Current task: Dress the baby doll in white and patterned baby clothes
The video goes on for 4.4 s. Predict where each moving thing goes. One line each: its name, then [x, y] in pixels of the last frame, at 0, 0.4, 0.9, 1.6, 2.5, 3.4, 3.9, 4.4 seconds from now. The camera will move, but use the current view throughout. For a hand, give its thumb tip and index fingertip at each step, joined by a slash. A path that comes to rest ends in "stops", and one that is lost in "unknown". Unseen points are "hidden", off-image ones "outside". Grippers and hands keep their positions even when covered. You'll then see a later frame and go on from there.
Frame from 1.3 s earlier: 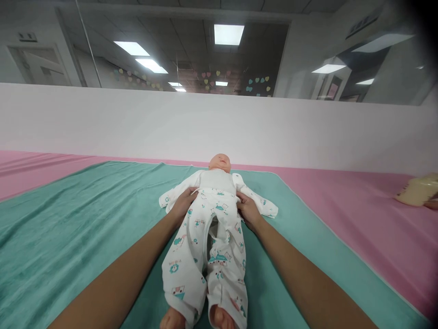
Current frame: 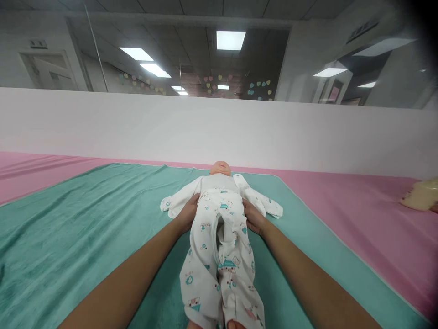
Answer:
white patterned baby pants: [220, 249] [218, 243] [216, 248] [216, 246] [218, 243] [224, 234] [221, 232] [222, 244]
left hand: [211, 204]/[211, 197] [203, 202]/[203, 198] [203, 196]/[204, 193] stops
right hand: [235, 212]/[229, 198] [239, 206]/[234, 201] [236, 199]/[235, 198] [230, 198]/[231, 201] [234, 191]/[238, 201] [239, 205]/[234, 199] [234, 206]/[233, 209] [233, 208]/[228, 204]

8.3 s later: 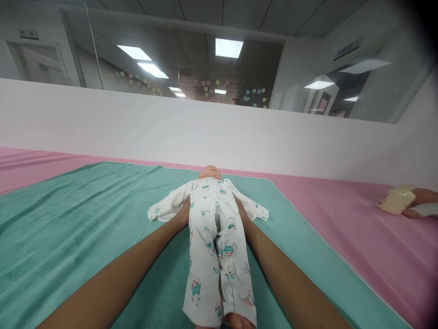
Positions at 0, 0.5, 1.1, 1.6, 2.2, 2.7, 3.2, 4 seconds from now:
white patterned baby pants: hidden [216, 242] [219, 241] [211, 236] [207, 243] stops
white patterned baby shirt: [210, 186] [210, 186] [210, 186] [210, 186] [210, 192] stops

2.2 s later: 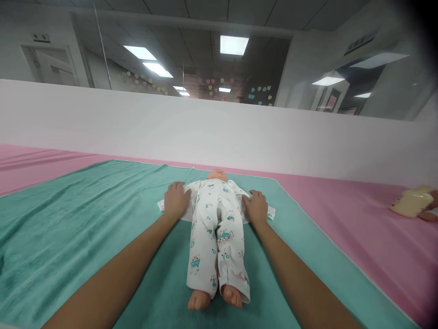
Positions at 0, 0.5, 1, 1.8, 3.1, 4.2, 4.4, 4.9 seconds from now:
white patterned baby pants: [218, 236] [218, 236] [218, 236] [218, 236] [219, 260] [217, 266] [217, 266] [219, 257]
left hand: [188, 191]/[186, 185] [186, 188]/[187, 189] [209, 196]/[207, 198] [211, 198]/[208, 194] [181, 297]/[189, 281] [186, 282]/[189, 277] [194, 289]/[198, 279] [183, 291]/[203, 270]
right hand: [246, 196]/[248, 193] [245, 188]/[242, 191] [219, 201]/[219, 205] [228, 193]/[222, 198] [218, 314]/[212, 298] [196, 306]/[196, 302] [202, 293]/[199, 293] [205, 296]/[200, 293]

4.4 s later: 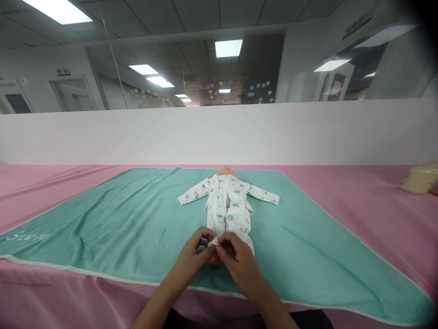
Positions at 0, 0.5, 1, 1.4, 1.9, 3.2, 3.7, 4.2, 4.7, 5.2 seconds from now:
left hand: [214, 245]/[216, 240] [207, 249]/[220, 236] [200, 261]/[214, 236] [199, 264]/[215, 249] [232, 212]/[233, 205] unknown
right hand: [220, 246]/[218, 247] [223, 248]/[219, 246] [216, 266]/[214, 256] [221, 267]/[214, 261] [249, 209]/[248, 204] unknown

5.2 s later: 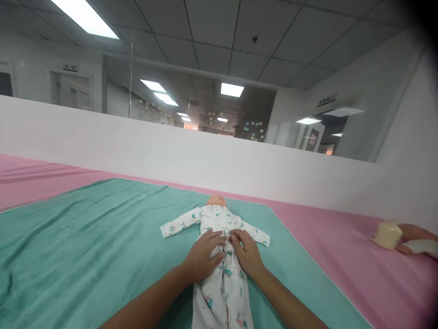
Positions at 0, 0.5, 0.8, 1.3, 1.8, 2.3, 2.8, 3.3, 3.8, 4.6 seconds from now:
left hand: [222, 253]/[227, 248] [218, 243]/[225, 244] [205, 211]/[207, 210] [213, 204]/[216, 200] [214, 208]/[214, 210] [214, 206]/[216, 207] [218, 207]/[219, 208] [218, 208]/[221, 210] [217, 210]/[221, 211] [217, 209]/[221, 214]
right hand: [234, 235]/[228, 232] [223, 207]/[225, 210] [224, 208]/[224, 209] [226, 206]/[224, 209] [222, 202]/[222, 208] [224, 204]/[223, 210] [222, 210]/[220, 212] [221, 212]/[219, 212] [224, 213]/[223, 212] [224, 213]/[217, 212]

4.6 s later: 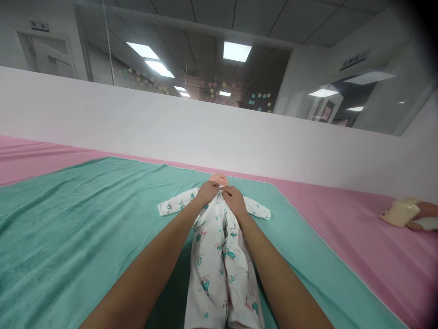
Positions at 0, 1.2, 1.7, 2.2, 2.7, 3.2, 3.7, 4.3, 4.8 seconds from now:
left hand: [218, 188]/[222, 192] [218, 187]/[217, 183] [217, 188]/[219, 188] stops
right hand: [225, 192]/[218, 191] [223, 192]/[216, 191] [224, 193]/[220, 197] [223, 193]/[221, 195] [223, 194]/[221, 194] [224, 193]/[220, 193] [224, 193]/[221, 191] [224, 195]/[220, 191] [229, 199]/[227, 194]

